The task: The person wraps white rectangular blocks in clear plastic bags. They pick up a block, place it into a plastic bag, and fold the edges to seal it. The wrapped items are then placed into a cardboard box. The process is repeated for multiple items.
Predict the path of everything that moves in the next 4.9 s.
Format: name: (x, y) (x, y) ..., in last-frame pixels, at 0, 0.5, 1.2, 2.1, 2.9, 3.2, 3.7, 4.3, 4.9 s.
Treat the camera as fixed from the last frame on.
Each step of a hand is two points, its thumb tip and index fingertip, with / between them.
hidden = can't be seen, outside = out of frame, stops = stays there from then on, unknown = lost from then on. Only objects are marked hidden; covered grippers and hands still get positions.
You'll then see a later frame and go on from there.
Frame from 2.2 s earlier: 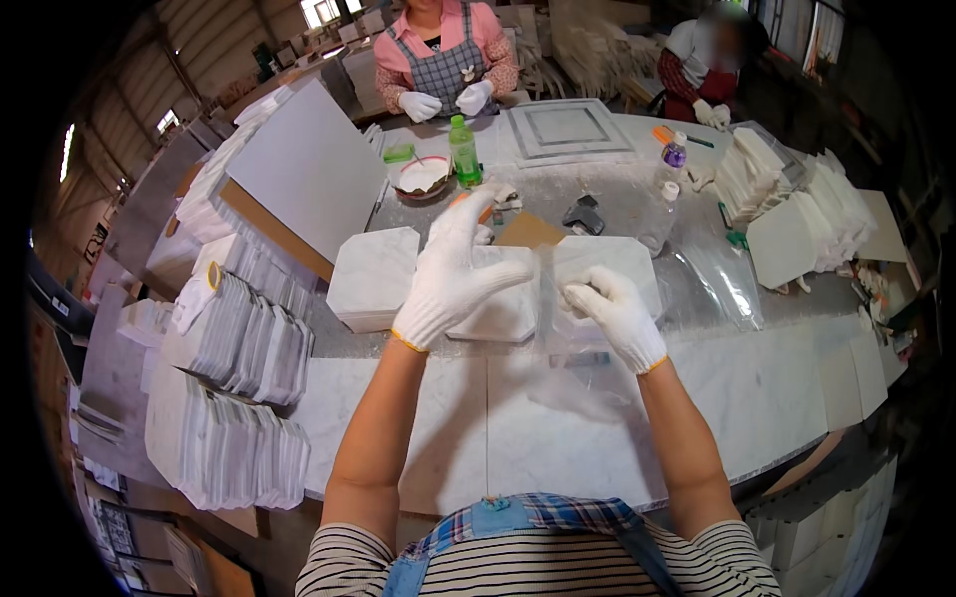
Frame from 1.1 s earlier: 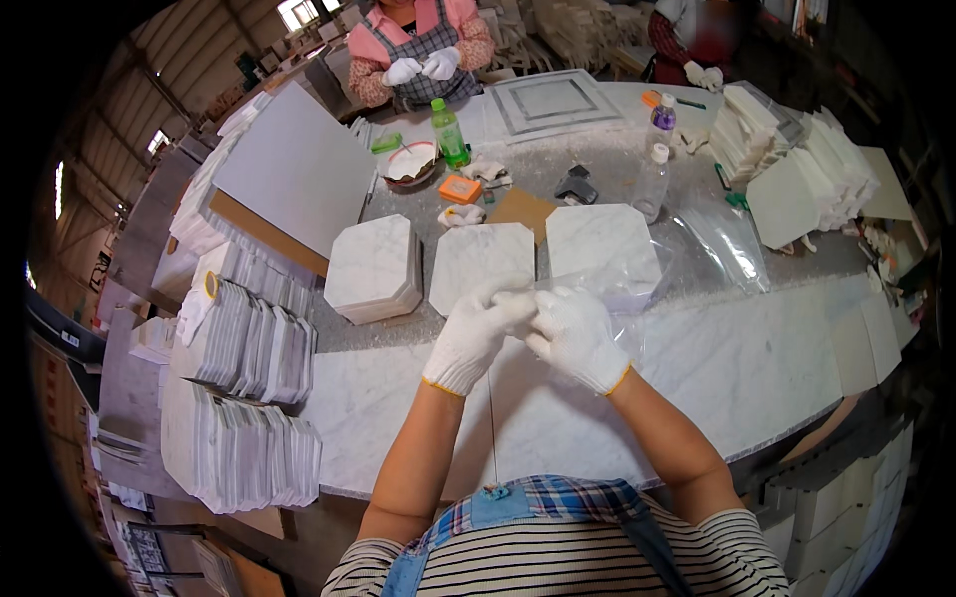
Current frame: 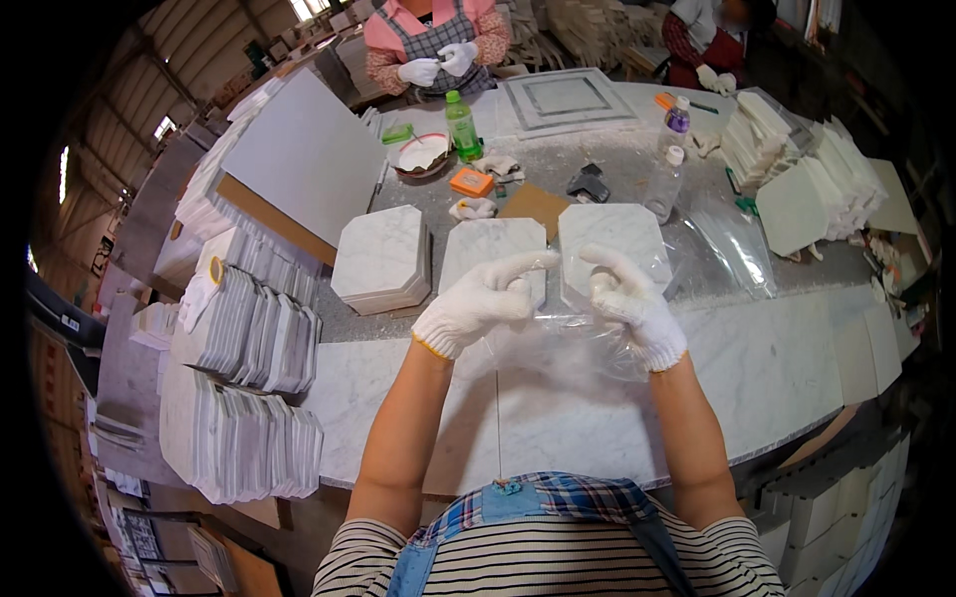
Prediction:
clear plastic bag: (560, 340) (563, 327) (510, 333) (503, 421) (522, 419) (520, 400) (529, 400) (517, 395) (512, 393)
left hand: (533, 308)/(555, 274) (519, 288)/(526, 290) (390, 219)/(402, 206) (503, 307)/(506, 292) (521, 463)/(526, 437) (529, 490)/(528, 455) (535, 500)/(543, 468) (540, 483)/(550, 453) (549, 460)/(554, 421)
right hand: (594, 300)/(581, 254) (589, 320)/(572, 268) (588, 462)/(579, 451) (516, 546)/(512, 541) (534, 501)/(530, 510) (540, 518)/(538, 515) (568, 486)/(580, 491) (562, 413)/(566, 402) (557, 355)/(567, 324)

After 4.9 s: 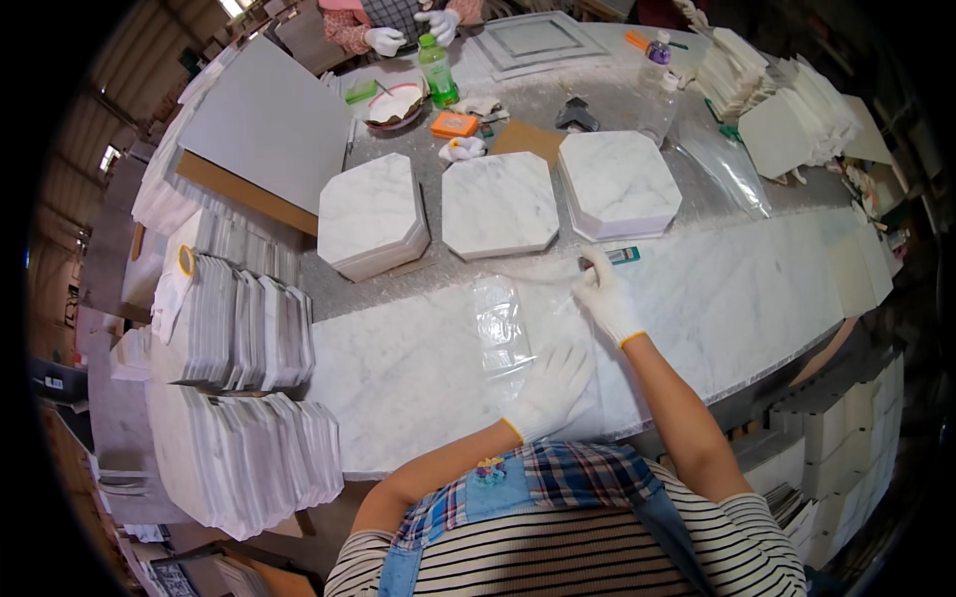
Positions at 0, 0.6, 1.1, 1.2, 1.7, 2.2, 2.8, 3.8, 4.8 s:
clear plastic bag: (526, 340) (537, 336) (553, 349) (555, 351) (558, 348) (546, 315) stops
white octagonal marble tile: (369, 207) (369, 207) (369, 207) (369, 207) (369, 207) (369, 207) (369, 207) (371, 214) (414, 266)
small teal and red blade case: (612, 257) (601, 260) (623, 265) (613, 272) (592, 257) (596, 256) (607, 262) stops
left hand: (589, 401)/(588, 359) (600, 376)/(591, 329) (595, 319)/(594, 277) (595, 313)/(594, 274) (589, 311)/(592, 281) (511, 283)/(499, 265) (326, 246)/(314, 256) (349, 240)/(340, 262) (394, 297)/(435, 246)
right hand: (577, 290)/(581, 257) (618, 267)/(613, 246) (634, 285)/(640, 270) (625, 290)/(632, 276) (608, 274)/(609, 255) (624, 260)/(625, 242) (518, 239)/(514, 226) (414, 205)/(425, 209) (467, 318)/(468, 289)

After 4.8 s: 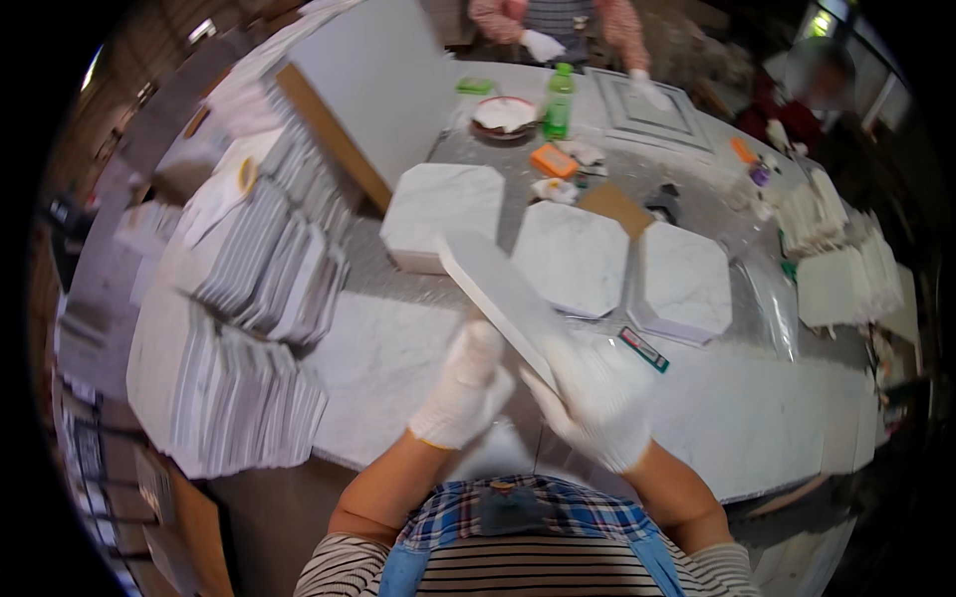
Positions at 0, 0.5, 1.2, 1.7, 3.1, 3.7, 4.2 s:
white octagonal marble tile: (505, 306) (541, 425) (549, 471) stops
left hand: (473, 328)/(515, 286) (490, 405)/(508, 385) (510, 444)/(487, 437) (511, 436)/(470, 444) (507, 434)/(470, 443) (509, 434)/(476, 438) (514, 433)/(479, 435)
right hand: (529, 371)/(542, 346) (560, 440)/(569, 413) (594, 482)/(590, 488) (590, 473)/(594, 481) (590, 472)/(602, 483) (587, 468)/(604, 479) (589, 469)/(610, 479)

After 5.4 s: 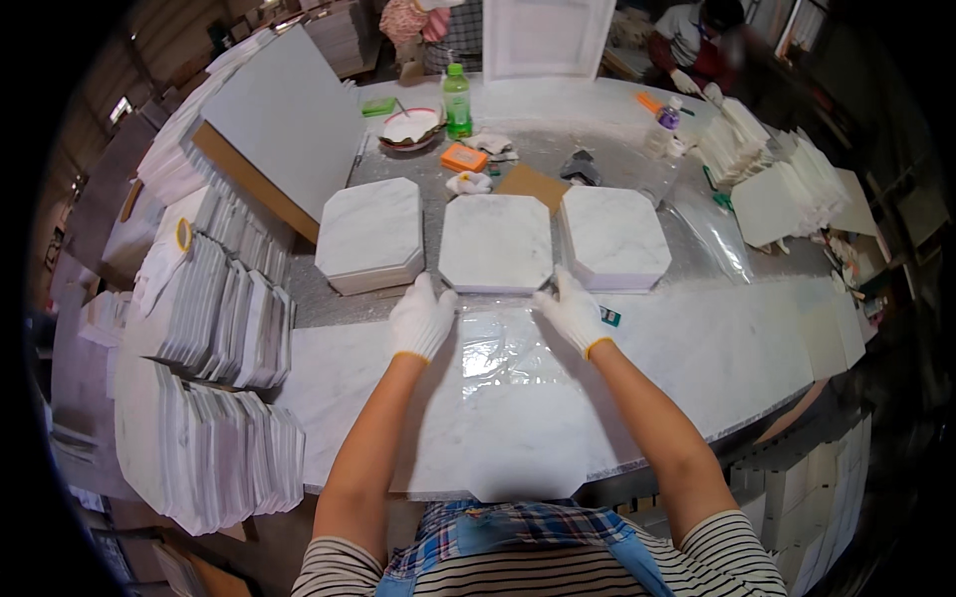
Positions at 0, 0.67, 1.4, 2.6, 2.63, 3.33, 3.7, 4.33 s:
white octagonal marble tile: (496, 240) (496, 243) (522, 356) (518, 439) (517, 438) (524, 442) stops
left hand: (452, 290)/(426, 288) (469, 251)/(444, 268) (464, 394)/(465, 420) (473, 475)/(450, 490) (473, 475)/(450, 489) (466, 362)/(438, 344) (482, 300)/(456, 292) (474, 297)/(460, 296)
right hand: (538, 293)/(551, 276) (531, 261)/(549, 264) (595, 387)/(591, 373) (567, 472)/(583, 460) (569, 472)/(581, 460) (572, 393)/(580, 375) (560, 326)/(575, 305) (564, 292)/(563, 281)

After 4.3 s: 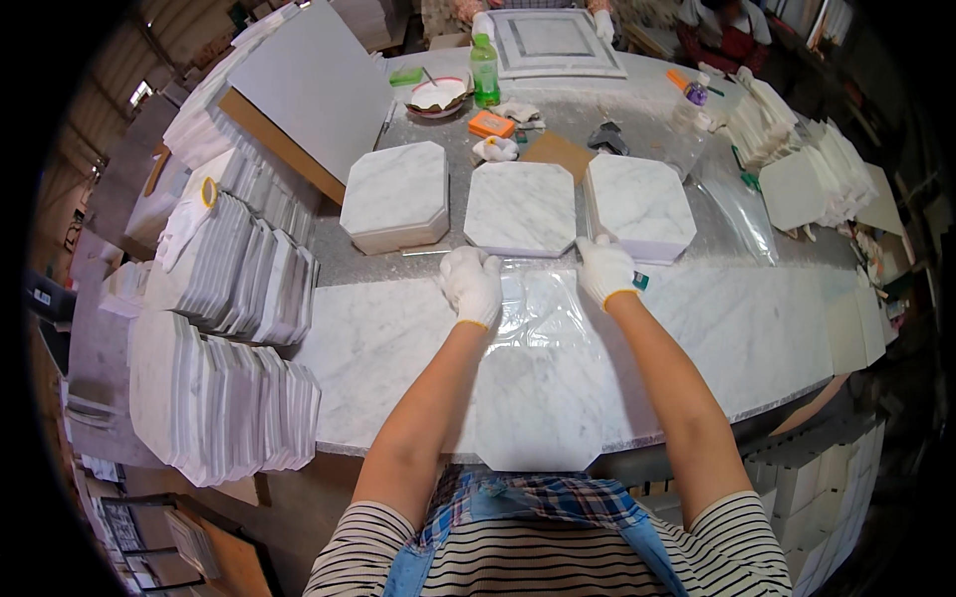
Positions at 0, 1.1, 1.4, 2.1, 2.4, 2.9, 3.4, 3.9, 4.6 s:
clear plastic bag: (538, 310) (534, 371) (540, 389) (534, 389) (533, 393) (535, 389) (533, 394) stops
left hand: (496, 260)/(482, 259) (492, 372)/(493, 366) (492, 424)/(494, 416) (573, 432)/(586, 404) (562, 457)/(581, 428) (528, 469)/(565, 425) (556, 481)/(582, 453) (567, 444)/(594, 439) (568, 449)/(596, 442)
right hand: (587, 260)/(587, 248) (602, 391)/(585, 376) (593, 439)/(582, 433) (586, 461)/(574, 447) (590, 480)/(595, 468) (556, 461)/(566, 427) (558, 464)/(557, 451) (572, 470)/(569, 465) (566, 478)/(557, 473)

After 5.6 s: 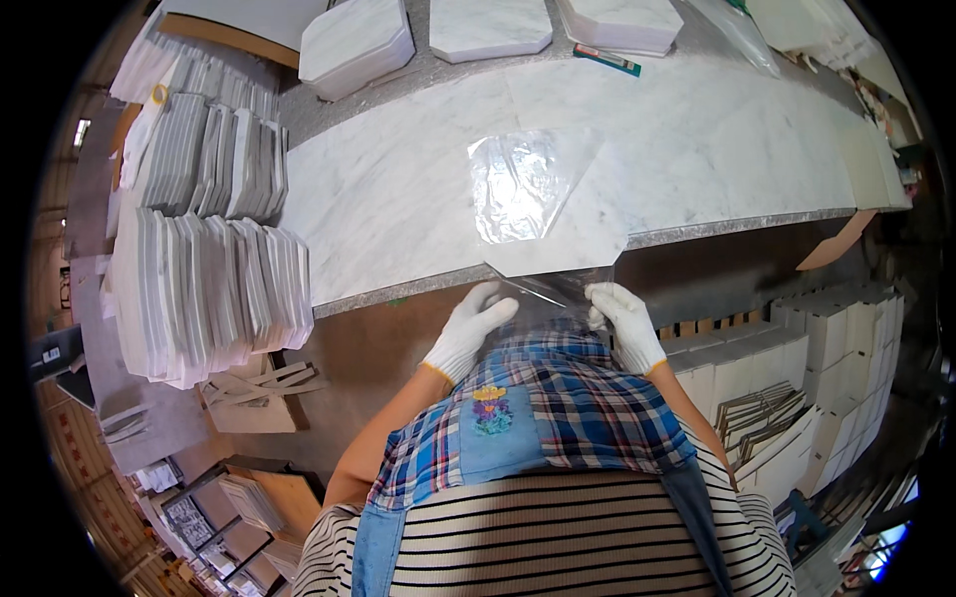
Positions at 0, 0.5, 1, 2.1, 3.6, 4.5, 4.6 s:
clear plastic bag: (530, 224) (541, 231) (542, 234) (540, 190) (542, 190) (528, 245) (527, 257)
white octagonal marble tile: (550, 206) (550, 206) (550, 206) (550, 206) (550, 206) (537, 260) (536, 267)
left hand: (512, 302)/(496, 289) (518, 307)/(518, 317) (522, 311)/(527, 325) (497, 208)/(524, 201) (478, 125)/(468, 119) (499, 274)/(519, 267) (495, 273)/(509, 268)
right hand: (595, 294)/(586, 294) (609, 289)/(599, 293) (621, 289)/(610, 298) (613, 179)/(590, 169) (539, 186)/(533, 148) (542, 205)/(552, 181) (547, 208)/(558, 183)

